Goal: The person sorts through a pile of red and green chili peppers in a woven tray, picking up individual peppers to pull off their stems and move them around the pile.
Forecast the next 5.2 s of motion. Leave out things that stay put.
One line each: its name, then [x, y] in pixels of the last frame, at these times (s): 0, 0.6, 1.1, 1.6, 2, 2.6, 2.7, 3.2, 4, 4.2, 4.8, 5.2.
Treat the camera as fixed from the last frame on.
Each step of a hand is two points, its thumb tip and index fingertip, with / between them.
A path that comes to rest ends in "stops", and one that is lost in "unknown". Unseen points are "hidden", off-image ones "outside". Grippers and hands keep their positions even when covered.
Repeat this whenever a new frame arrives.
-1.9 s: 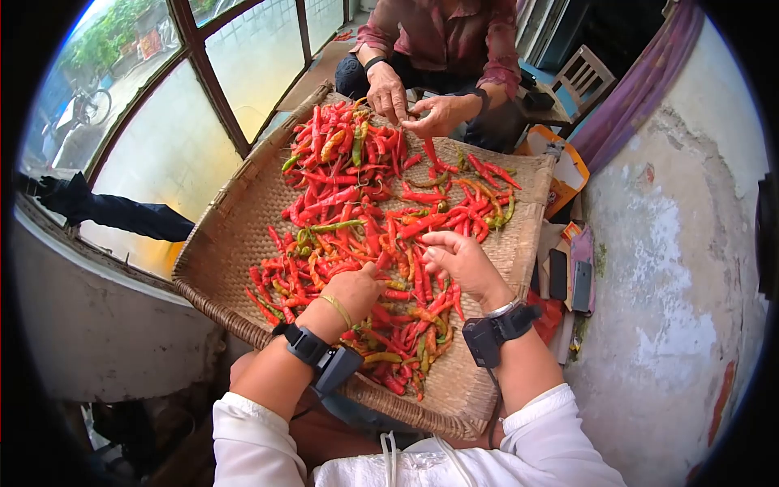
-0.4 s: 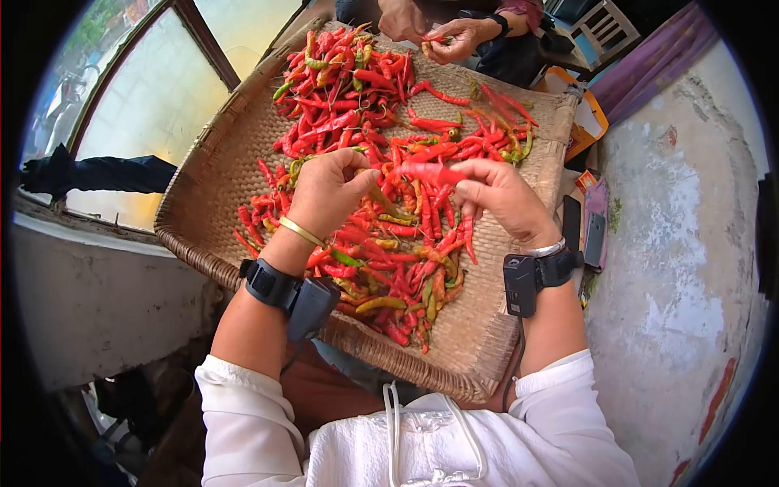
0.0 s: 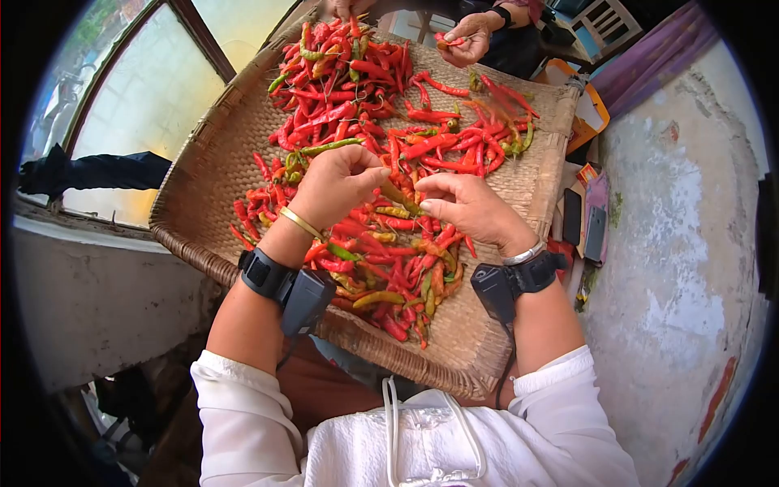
thin yellow-green chili pepper: [399, 197] [453, 117] [440, 90] hidden hidden hidden hidden hidden hidden hidden hidden hidden
slim red chili pepper: hidden hidden hidden [414, 249] [400, 200] [435, 159] hidden hidden hidden hidden hidden hidden
yellow-green chili pepper: hidden hidden hidden [410, 256] [406, 212] [404, 206] [407, 201] [432, 145] [451, 117] stops
left hand: [384, 171]/[378, 174] [387, 243]/[382, 229] [387, 305]/[382, 284] [394, 249]/[397, 237] [393, 205]/[393, 199] [393, 199]/[391, 194] [392, 195]/[392, 189] [392, 188]/[383, 158] [363, 218]/[357, 211] [365, 226]/[362, 221] [371, 228]/[372, 220] [430, 267]/[421, 252]
right hand: [424, 200]/[419, 185] [460, 147]/[460, 134] [436, 253]/[441, 241] [449, 164]/[448, 159] [417, 219]/[413, 217] [451, 167]/[455, 151] [421, 201]/[420, 188] [438, 171]/[437, 178] [459, 169]/[457, 163] [459, 189]/[461, 173] [463, 239]/[460, 234] [451, 252]/[449, 249]

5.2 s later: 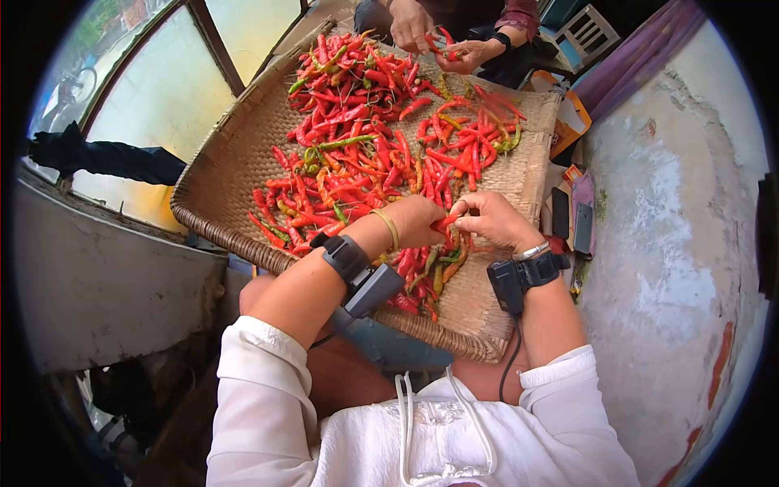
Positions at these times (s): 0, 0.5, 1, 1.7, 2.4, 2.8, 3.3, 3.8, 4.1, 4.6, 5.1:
red chili pepper: [446, 223] [458, 165] hidden hidden hidden hidden hidden hidden hidden hidden hidden
thick red chili pepper: hidden hidden hidden hidden [432, 203] [450, 120] hidden hidden hidden hidden hidden
left hand: [439, 242]/[430, 230] [419, 245]/[401, 239] [462, 167]/[448, 152] [409, 222]/[417, 212] [407, 202]/[417, 198] [415, 166]/[414, 146] [407, 189]/[417, 178] [445, 245]/[450, 235] [454, 246]/[458, 236] [420, 188]/[433, 181] [402, 138]/[411, 153]
right hand: [457, 227]/[455, 225] [482, 184]/[481, 169] [509, 181]/[494, 179] [476, 153]/[468, 155] [457, 162]/[452, 159] [460, 157]/[454, 154] [453, 167]/[449, 163] [448, 168]/[446, 167] [442, 191]/[445, 183] [441, 191]/[434, 184] [478, 136]/[471, 134]

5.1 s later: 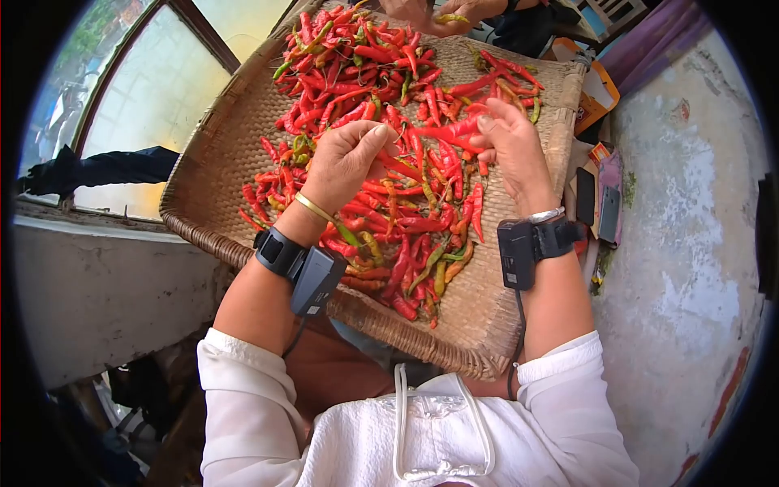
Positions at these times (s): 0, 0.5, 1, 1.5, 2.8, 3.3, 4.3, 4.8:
bright red chili pepper: [399, 166] [418, 152] hidden hidden hidden hidden hidden hidden
left hand: [381, 126]/[396, 142] [386, 121]/[401, 130] [410, 227]/[414, 213] [398, 174]/[401, 154] [378, 186]/[377, 172] [374, 177]/[377, 172] [363, 210]/[364, 202] [359, 211]/[354, 207]
right hand: [482, 116]/[475, 113] [429, 177]/[426, 183] [431, 166]/[434, 160] [432, 162]/[429, 153] [468, 115]/[467, 108] [427, 176]/[425, 159] [438, 204]/[450, 196] [427, 155]/[423, 150]

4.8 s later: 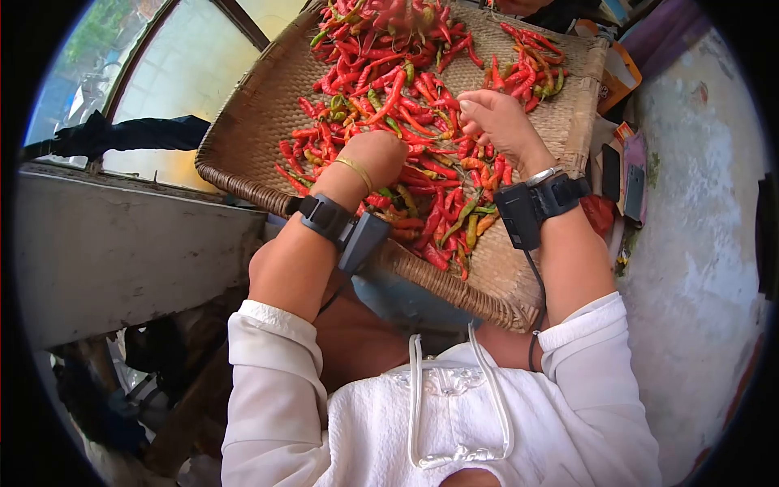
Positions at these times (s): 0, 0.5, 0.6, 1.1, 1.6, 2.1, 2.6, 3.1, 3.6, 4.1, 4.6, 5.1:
red chili pepper with green stem: hidden hidden hidden hidden [405, 104] [438, 109] [428, 100] hidden hidden hidden hidden hidden
orange-red chili pepper: hidden hidden hidden hidden hidden hidden hidden hidden [453, 113] [447, 109] [467, 70] [467, 78]
left hand: [394, 162]/[390, 159] [427, 144]/[426, 135] [418, 128]/[417, 120] [405, 151]/[409, 142] [396, 113]/[394, 100] [440, 118]/[442, 110] [431, 78]/[433, 92] [425, 136]/[433, 125] [438, 133]/[441, 124] [470, 154]/[475, 143] [401, 135]/[403, 129] [424, 149]/[434, 140]
right hand: [461, 104]/[457, 103] [450, 149]/[442, 143] [466, 138]/[458, 133] [447, 147]/[442, 131] [464, 101]/[465, 109] [436, 122]/[435, 119] [447, 90]/[438, 93] [497, 67]/[486, 76] [457, 96]/[452, 104] [455, 106]/[445, 109] [471, 87]/[465, 88] [453, 112]/[452, 84]

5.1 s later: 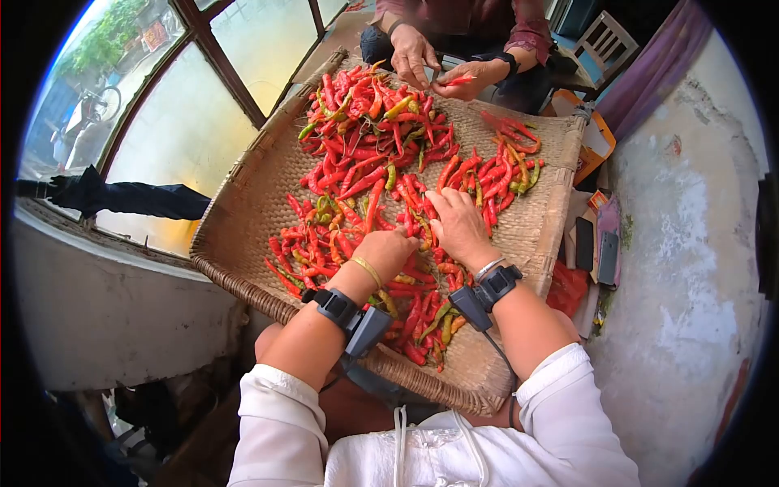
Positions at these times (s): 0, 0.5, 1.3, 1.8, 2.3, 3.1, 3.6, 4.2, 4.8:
long red chili pepper: hidden hidden [401, 200] [456, 163] stops
curved yellow-green chili pepper: hidden hidden hidden hidden hidden hidden [397, 261] [461, 203] hidden
bright green chili pepper: hidden hidden hidden hidden hidden hidden [393, 278] [396, 263] [419, 245]
left hand: [404, 255]/[414, 246] [417, 242]/[415, 232] [396, 190]/[396, 201] [376, 235]/[375, 230] [383, 222]/[384, 212] [365, 287]/[367, 282] [385, 271]/[389, 252] [393, 251]/[392, 239] [420, 220]/[426, 206]
right hand: [431, 222]/[431, 194] [438, 224]/[438, 217] [407, 223]/[404, 230] [435, 193]/[419, 196] [404, 306]/[399, 296] [381, 312]/[387, 301] [397, 273]/[399, 275] [470, 202]/[460, 195] [424, 243]/[422, 251]

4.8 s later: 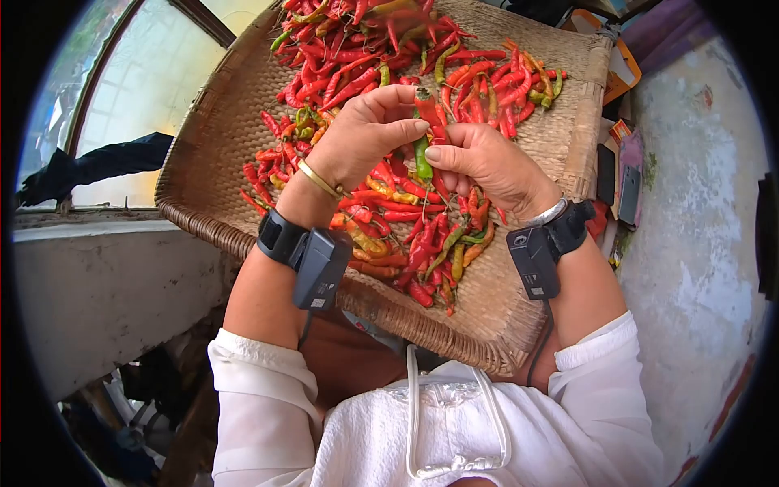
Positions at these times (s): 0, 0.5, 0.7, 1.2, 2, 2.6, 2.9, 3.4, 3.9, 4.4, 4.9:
bright green chili pepper: [422, 158] [422, 132] [419, 119] [452, 69] stops
red chili pepper: hidden hidden hidden hidden hidden hidden hidden [431, 222] [470, 222] [483, 179] [516, 66]
orange chili pepper: hidden hidden hidden hidden hidden hidden hidden [412, 194] [434, 162] [418, 172] [438, 137]
left hand: [422, 120]/[429, 101] [411, 106]/[408, 88] [414, 110]/[408, 88] [367, 204]/[365, 192] [447, 144]/[451, 129] [379, 245]/[375, 233] [389, 270]/[375, 253] [401, 210]/[394, 197] [435, 171]/[426, 169] [423, 172]/[422, 164] [441, 143]/[437, 138]
right hand: [429, 150]/[426, 162] [449, 100]/[440, 112] [425, 135]/[424, 146] [476, 80]/[465, 89] [438, 137]/[427, 139] [457, 201]/[461, 184] [437, 246]/[426, 225] [462, 208]/[461, 200] [498, 215]/[501, 203] [510, 182]/[523, 185] [529, 84]/[532, 84]

